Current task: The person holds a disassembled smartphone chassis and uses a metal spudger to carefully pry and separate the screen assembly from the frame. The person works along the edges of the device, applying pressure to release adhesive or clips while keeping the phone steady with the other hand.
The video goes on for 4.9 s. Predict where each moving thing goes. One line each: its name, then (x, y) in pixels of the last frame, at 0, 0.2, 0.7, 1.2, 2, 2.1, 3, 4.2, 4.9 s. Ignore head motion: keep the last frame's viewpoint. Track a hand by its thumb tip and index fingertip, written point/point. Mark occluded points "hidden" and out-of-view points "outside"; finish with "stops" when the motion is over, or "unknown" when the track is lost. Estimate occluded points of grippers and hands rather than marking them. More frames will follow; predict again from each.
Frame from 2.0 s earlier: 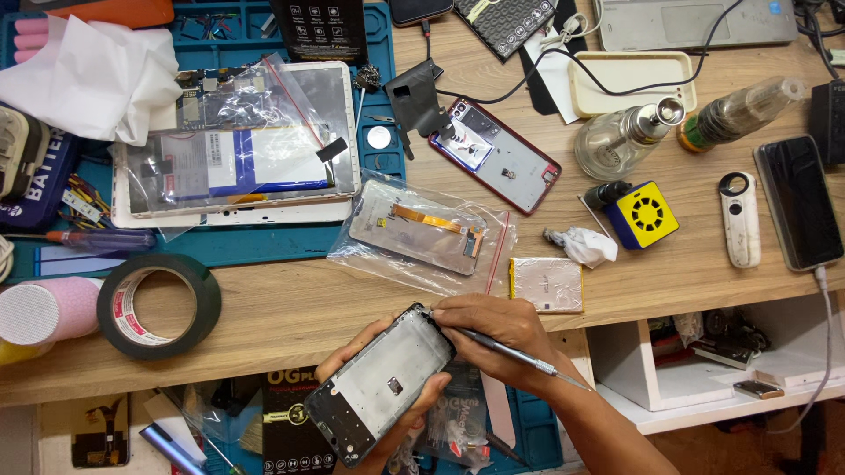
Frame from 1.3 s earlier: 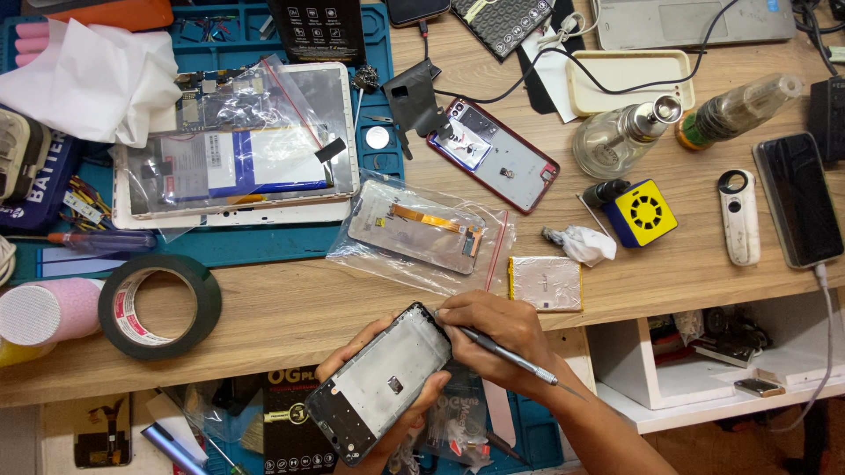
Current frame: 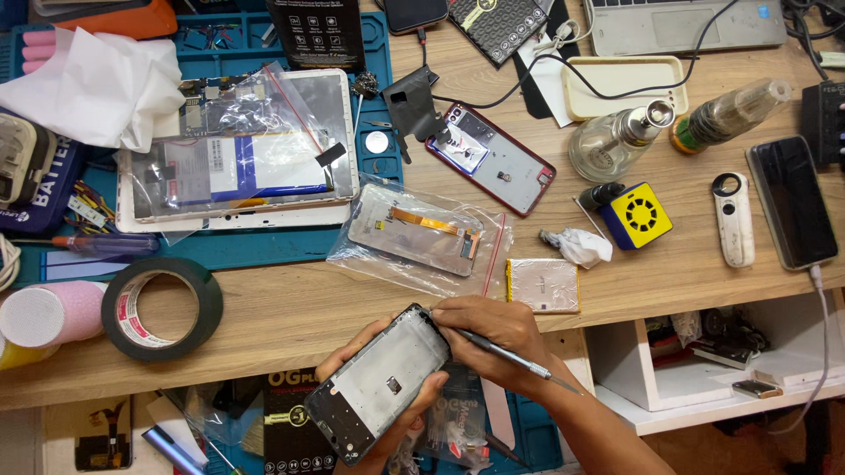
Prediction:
left hand: (439, 376)/(398, 325) (440, 381)/(377, 330) (440, 385)/(360, 346) stops

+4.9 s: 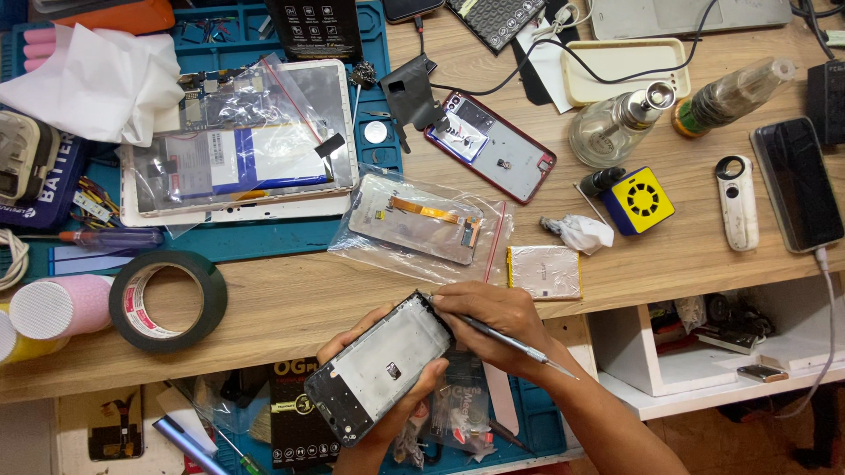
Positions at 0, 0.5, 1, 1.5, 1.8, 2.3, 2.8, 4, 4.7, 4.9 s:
disassembled smartphone chassis: (379, 368) (379, 368) (379, 369) (380, 367) (378, 367) (378, 370) (372, 323) (379, 319) (362, 320) (356, 320)
metal spudger tool: (507, 340) (507, 342) (508, 341) (506, 343) (509, 344) (509, 344) (564, 368) (558, 393) (553, 382) (546, 380)
left hand: (441, 373)/(357, 335) (441, 372)/(363, 336) (441, 371)/(363, 337) (440, 371)/(360, 334) (441, 371)/(360, 336) (443, 375)/(361, 339) (391, 333)/(379, 271) (354, 359)/(400, 252) (289, 314)/(388, 270) (284, 315)/(383, 271)
right hand: (444, 321)/(435, 309) (445, 324)/(435, 314) (446, 319)/(437, 312) (446, 321)/(435, 312) (448, 321)/(438, 312) (446, 329)/(437, 315) (508, 347)/(495, 328) (484, 372)/(486, 362) (476, 372)/(472, 355) (467, 367)/(464, 355)

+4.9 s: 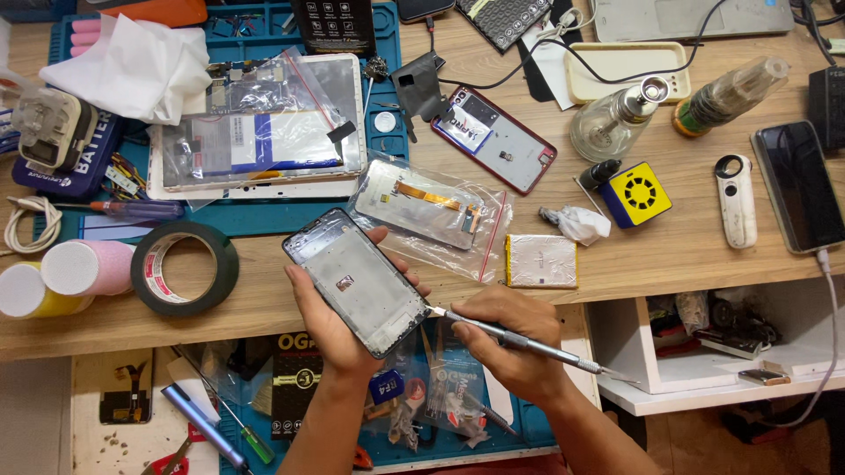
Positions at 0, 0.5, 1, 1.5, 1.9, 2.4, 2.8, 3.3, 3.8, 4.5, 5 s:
metal spudger tool: (531, 344) (549, 376) (539, 353) (549, 359) (543, 366) (535, 362) (534, 362) (528, 371) (534, 375) (524, 376) (524, 377)
left hand: (289, 272)/(383, 239) (284, 276)/(375, 237) (298, 296)/(380, 230) (293, 294)/(380, 232) (297, 277)/(385, 248) (295, 286)/(378, 249) (296, 293)/(378, 250) (303, 298)/(385, 260) stops

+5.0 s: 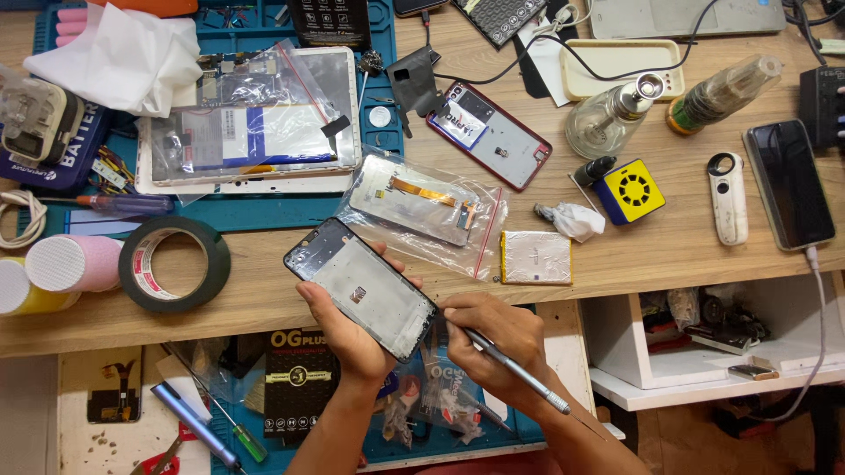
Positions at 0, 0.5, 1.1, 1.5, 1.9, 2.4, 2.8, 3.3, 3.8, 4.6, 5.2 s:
disassembled smartphone chassis: (360, 289) (360, 288) (358, 288) (358, 289) (357, 290) (359, 291) (362, 288) (362, 290) (365, 290) (382, 298) (388, 300)
metal spudger tool: (520, 372) (517, 368) (524, 371) (522, 370) (522, 375) (520, 374) (523, 368) (512, 364) (509, 361) (470, 309) (472, 295)
left hand: (300, 293)/(375, 253) (299, 290)/(376, 254) (294, 290)/(369, 252) (298, 292)/(371, 254) (297, 292)/(371, 254) (300, 294)/(375, 256) (301, 291)/(381, 256) (304, 292)/(385, 259) (309, 290)/(391, 257) (350, 288)/(371, 264) (341, 298)/(392, 259)
right hand: (452, 323)/(451, 327) (449, 326)/(444, 322) (455, 327)/(452, 328) (451, 326)/(449, 328) (452, 330)/(451, 329) (454, 329)/(453, 329) (452, 326)/(450, 323) (442, 326)/(439, 317) (437, 317)/(434, 311) (398, 268)/(389, 267) (401, 264)/(399, 262)

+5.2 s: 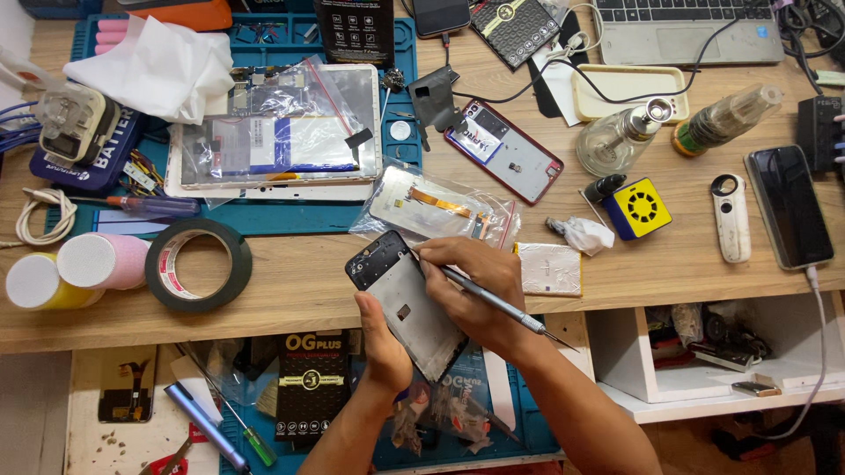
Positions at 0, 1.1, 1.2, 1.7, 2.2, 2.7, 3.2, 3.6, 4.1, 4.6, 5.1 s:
disassembled smartphone chassis: (405, 305) (394, 294) (392, 292) (389, 290) (382, 291) (384, 290) stops
metal spudger tool: (494, 300) (544, 362) (545, 363) (544, 361) (548, 368) (535, 361) (537, 372) (528, 373) (538, 366) (526, 375) (519, 382)
left hand: (361, 301)/(409, 266) (343, 294)/(417, 266) (340, 294)/(417, 264) (336, 293)/(414, 261) (328, 295)/(397, 260) (329, 292)/(407, 263) (328, 288)/(406, 260) (329, 290)/(409, 261) (332, 287)/(409, 259) (328, 284)/(407, 258) (333, 279)/(403, 254)
right hand: (427, 269)/(424, 267) (476, 331)/(476, 332) (480, 329)/(477, 333) (479, 331)/(476, 332) (472, 331)/(471, 331) (462, 328)/(461, 319) (466, 333)/(469, 327) (462, 329)/(461, 322) (465, 332)/(467, 328) (463, 330)/(464, 331) (467, 341)/(460, 329)

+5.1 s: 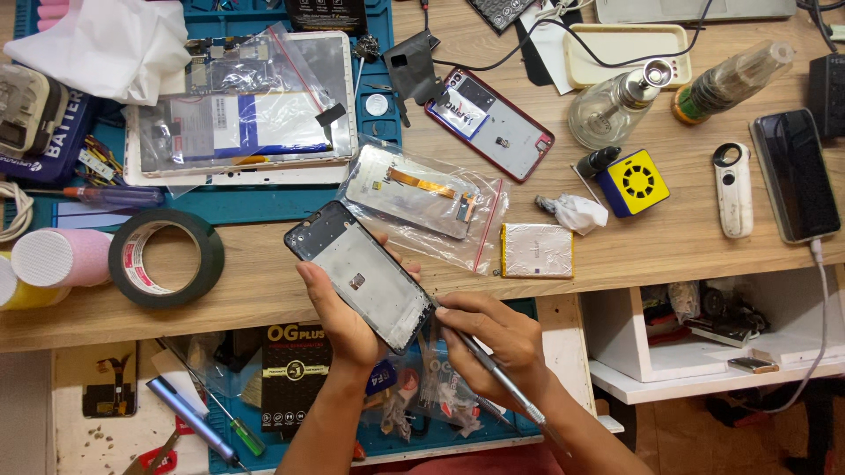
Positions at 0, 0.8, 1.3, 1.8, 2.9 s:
metal spudger tool: (502, 376) (498, 393) (493, 385) (498, 393) (482, 383)
left hand: (299, 273)/(377, 242) (303, 266)/(385, 244) (307, 267)/(388, 244) (303, 265)/(386, 242) (308, 266)/(396, 244)
right hand: (448, 334)/(439, 322) (446, 336)/(436, 325) (437, 331)/(430, 316) (445, 338)/(437, 325) (429, 318)/(416, 317)

